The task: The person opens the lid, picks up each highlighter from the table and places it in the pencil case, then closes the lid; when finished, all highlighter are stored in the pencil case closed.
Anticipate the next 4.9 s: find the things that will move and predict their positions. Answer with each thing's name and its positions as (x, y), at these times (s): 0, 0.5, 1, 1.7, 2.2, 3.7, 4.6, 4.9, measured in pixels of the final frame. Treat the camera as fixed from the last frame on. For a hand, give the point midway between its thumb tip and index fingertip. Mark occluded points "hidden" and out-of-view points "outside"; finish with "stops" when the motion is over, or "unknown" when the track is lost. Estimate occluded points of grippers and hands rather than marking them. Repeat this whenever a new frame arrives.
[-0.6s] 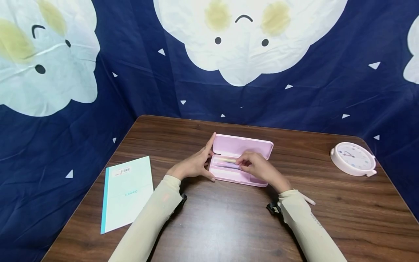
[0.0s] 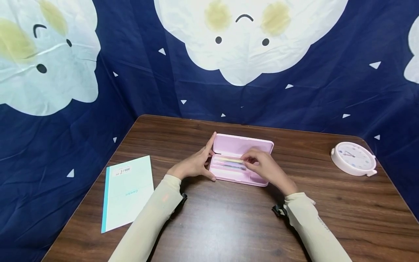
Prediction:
pink highlighter: (302, 193) (302, 193) (302, 193) (302, 193) (299, 191) (266, 169) (232, 160) (231, 159)
right hand: (237, 163) (270, 171) (298, 184) (309, 193) (304, 195) (271, 173) (237, 163) (237, 163)

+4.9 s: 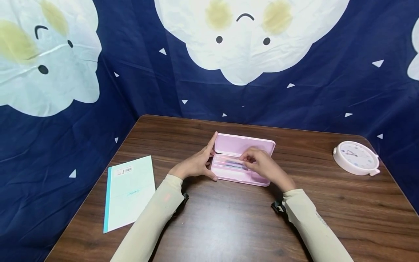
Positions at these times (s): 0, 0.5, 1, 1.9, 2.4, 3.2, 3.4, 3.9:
left hand: (212, 156) (212, 156) (212, 156) (212, 156) (213, 161) (216, 167) stops
right hand: (238, 163) (237, 162) (268, 152) (266, 150) (265, 154) (261, 169) stops

